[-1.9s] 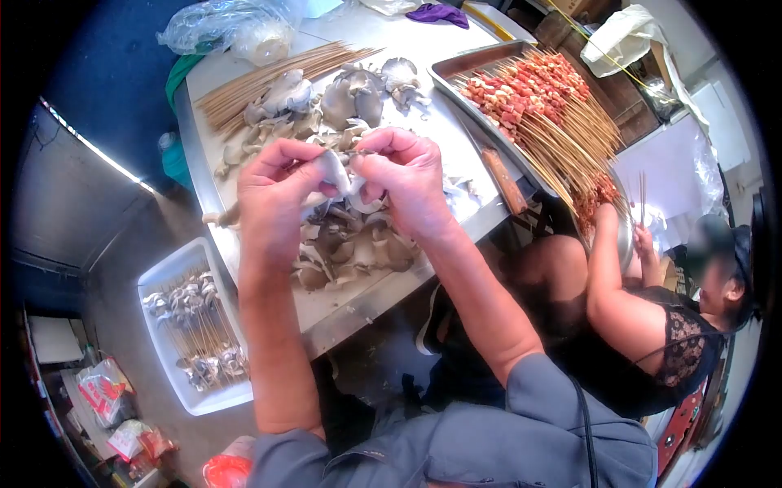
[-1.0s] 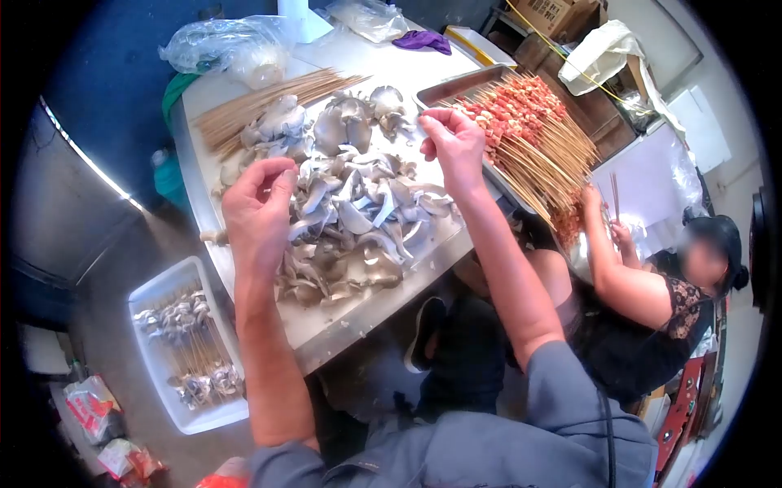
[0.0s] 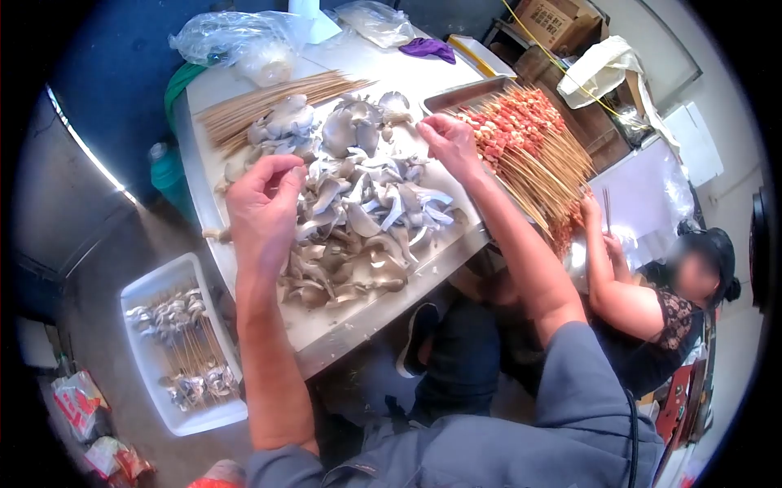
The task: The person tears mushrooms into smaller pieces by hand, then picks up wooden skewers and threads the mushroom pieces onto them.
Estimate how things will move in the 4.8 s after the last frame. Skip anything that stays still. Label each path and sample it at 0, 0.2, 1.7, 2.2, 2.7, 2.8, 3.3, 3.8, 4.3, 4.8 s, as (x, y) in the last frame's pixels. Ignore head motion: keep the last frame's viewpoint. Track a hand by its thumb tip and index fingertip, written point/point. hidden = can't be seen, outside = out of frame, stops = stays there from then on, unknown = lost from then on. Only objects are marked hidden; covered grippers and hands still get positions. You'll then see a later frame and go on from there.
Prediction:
gray oyster mushroom: (393, 106) (396, 108) (300, 153) (362, 198) (365, 196) (338, 191) (341, 190) (361, 214) (339, 198) (370, 204)
left hand: (297, 167)/(302, 163) (295, 166)/(301, 161) (296, 166)/(290, 147) (356, 196)/(354, 175) (348, 176)/(350, 172) (329, 168)/(332, 165) (336, 180)/(336, 166) (349, 192)/(353, 187) (337, 199)/(340, 158) (360, 204)/(361, 190)
right hand: (418, 126)/(420, 129) (411, 120)/(415, 106) (346, 192)/(360, 163) (378, 194)/(377, 187) (392, 176)/(393, 180) (403, 168)/(406, 175) (393, 171)/(393, 155) (377, 194)/(376, 190) (404, 172)/(411, 152) (376, 199)/(373, 193)

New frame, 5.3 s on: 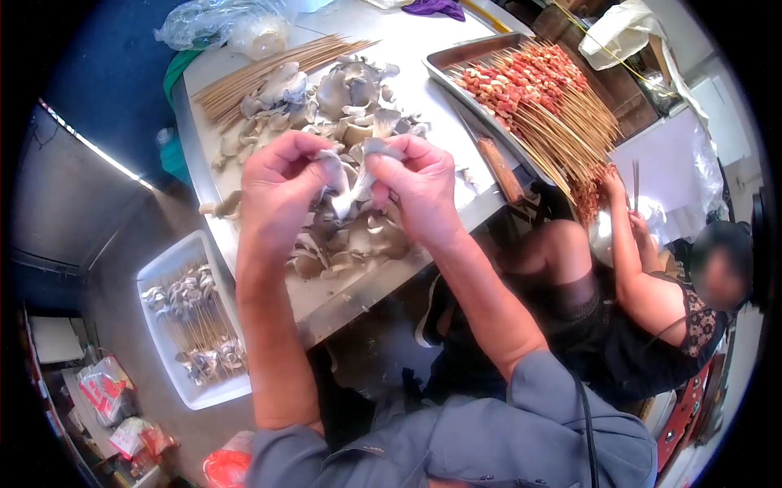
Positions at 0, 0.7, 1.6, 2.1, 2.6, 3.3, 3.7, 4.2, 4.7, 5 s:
broad gray oyster mushroom: hidden hidden (367, 83) (310, 99) (298, 148) (315, 159) (286, 154) (318, 169) (280, 169) (294, 169)
left hand: (334, 159)/(334, 153) (271, 135)/(271, 119) (269, 132)/(272, 126) (277, 119)/(266, 103) (280, 144)/(279, 142) (307, 140)/(312, 137) (270, 131)/(281, 133) (313, 145)/(315, 156) (271, 134)/(277, 140) (295, 141)/(294, 145)
right hand: (370, 159)/(368, 158) (429, 110)/(429, 105) (388, 91)/(390, 81) (339, 102)/(343, 96) (322, 145)/(321, 142) (349, 144)/(353, 152) (368, 120)/(369, 114) (329, 156)/(329, 147) (358, 117)/(363, 102) (325, 146)/(327, 117)

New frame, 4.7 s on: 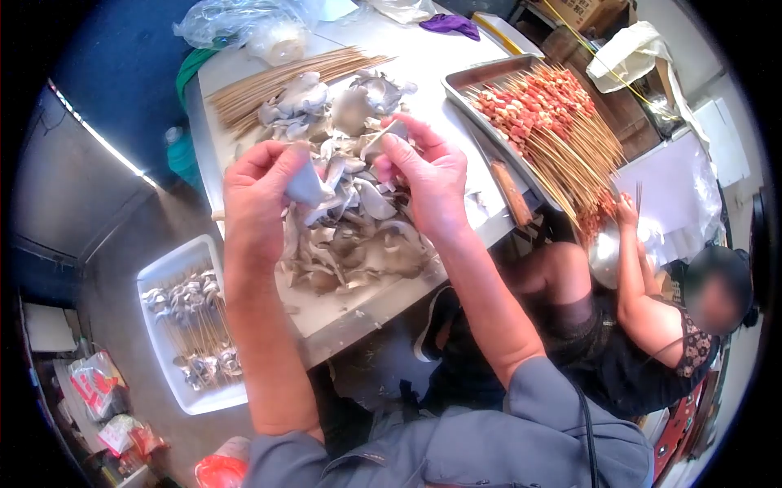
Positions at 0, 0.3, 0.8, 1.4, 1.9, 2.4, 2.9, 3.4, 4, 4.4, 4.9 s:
broad gray oyster mushroom: (305, 183) (321, 185) (340, 186) (320, 192) hidden hidden hidden hidden hidden hidden hidden
gray-beige oyster mushroom: (349, 109) (349, 109) (349, 109) (349, 109) (349, 109) (349, 109) (358, 104) (363, 101) (331, 92) (292, 155) (311, 176)
left hand: (299, 147)/(304, 153) (325, 157)/(321, 161) (333, 164)/(330, 175) (303, 152)/(309, 166) (312, 148)/(317, 136) (287, 145)/(295, 141) (305, 144)/(308, 142) (300, 151)/(305, 149) (295, 128)/(287, 113) (291, 140)/(296, 133) (296, 141)/(301, 133)
right hand: (386, 137)/(390, 122) (354, 164)/(356, 135) (350, 184)/(349, 178) (390, 160)/(387, 160) (420, 134)/(432, 113) (406, 80)/(409, 91) (384, 89)/(390, 98) (401, 76)/(396, 76) (371, 76)/(366, 69) (326, 142)/(327, 137) (361, 135)/(363, 134)

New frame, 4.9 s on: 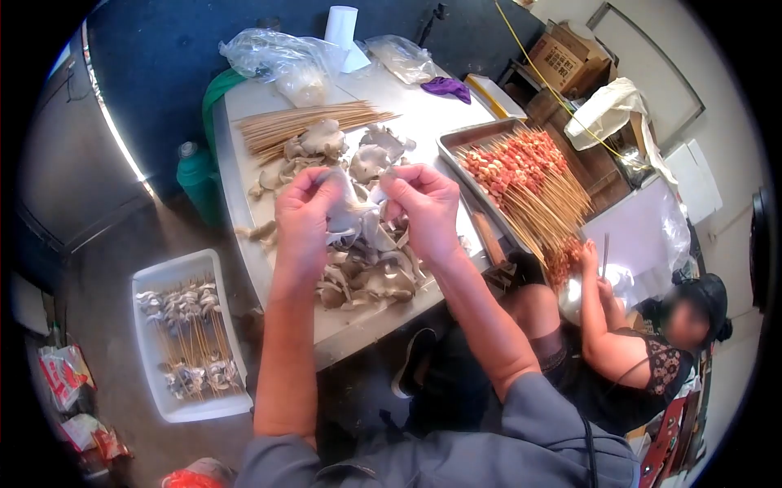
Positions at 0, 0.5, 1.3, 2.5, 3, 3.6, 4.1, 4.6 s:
gray-beige oyster mushroom: (347, 205) (350, 199) (344, 210) (357, 209) (354, 222) hidden hidden hidden
large gray oyster mushroom: hidden hidden hidden hidden hidden (378, 142) (383, 140) (395, 133)
left hand: (334, 176)/(337, 172) (343, 187)/(351, 169) (327, 182)/(331, 178) (348, 192)/(353, 191) (346, 188)/(348, 193) (319, 176)/(323, 169) stops
right hand: (385, 180)/(385, 179) (374, 190)/(374, 174) (381, 184)/(384, 182) (367, 195)/(366, 188) (372, 196)/(372, 192) (419, 145)/(418, 144) (395, 151)/(400, 154) (412, 122)/(414, 125)

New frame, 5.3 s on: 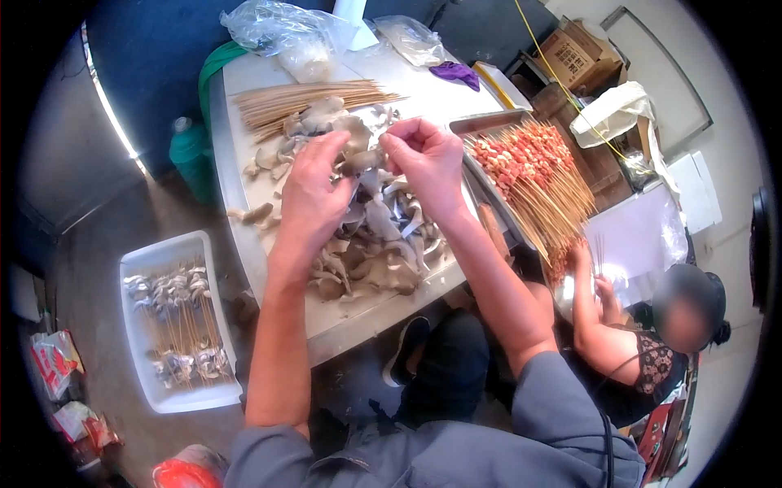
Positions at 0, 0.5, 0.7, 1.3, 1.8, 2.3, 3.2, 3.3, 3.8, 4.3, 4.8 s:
large gray oyster mushroom: (363, 160) (347, 157) (351, 173) (353, 179) (347, 181) (359, 195) (354, 192) (358, 195) (368, 207) (343, 193) (374, 198)
left hand: (352, 175)/(344, 135) (343, 160)/(347, 155) (347, 177)/(354, 170) (355, 166)/(357, 159) (357, 170)/(358, 156) (359, 178)/(362, 170) (365, 175)/(373, 158) (361, 173)/(369, 159) (368, 185)/(370, 177) (350, 166)/(349, 158) (378, 178)/(375, 163)
right hand: (387, 138)/(390, 141) (385, 147)/(384, 141) (371, 171)/(370, 160) (385, 166)/(387, 168) (414, 169)/(417, 151) (395, 182)/(394, 162) (421, 168)/(425, 152) (412, 173)/(412, 157) (387, 191)/(386, 184) (420, 167)/(421, 160) (388, 186)/(385, 182)

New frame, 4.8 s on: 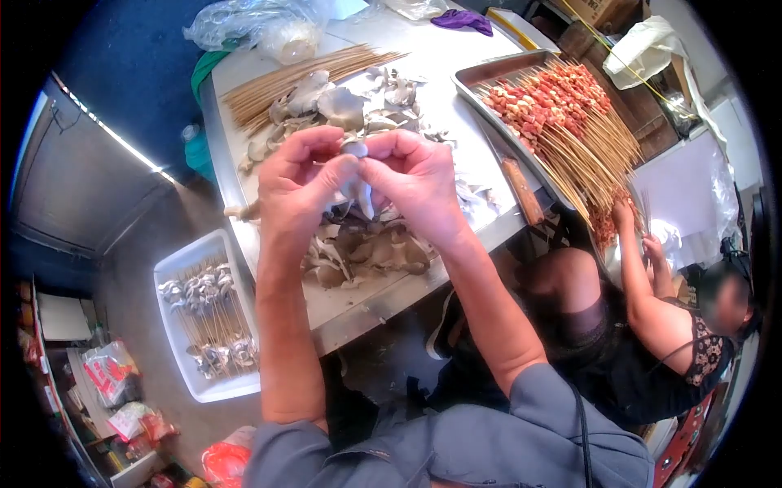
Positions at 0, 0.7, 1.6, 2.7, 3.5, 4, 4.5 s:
small gray oyster mushroom: (400, 91) (400, 91) (400, 91) (380, 71) (280, 142) (293, 163) (308, 168)
left hand: (344, 154)/(341, 137) (328, 152)/(329, 142) (284, 143)/(287, 136) (288, 144)/(288, 133) (284, 144)/(288, 127) (299, 163)/(298, 148) (308, 162)/(310, 143)
right hand: (358, 160)/(357, 155) (380, 144)/(381, 138) (444, 96)/(441, 87) (390, 61)/(396, 69) (325, 120)/(330, 120) (315, 164)/(321, 155) (323, 158)/(323, 155)

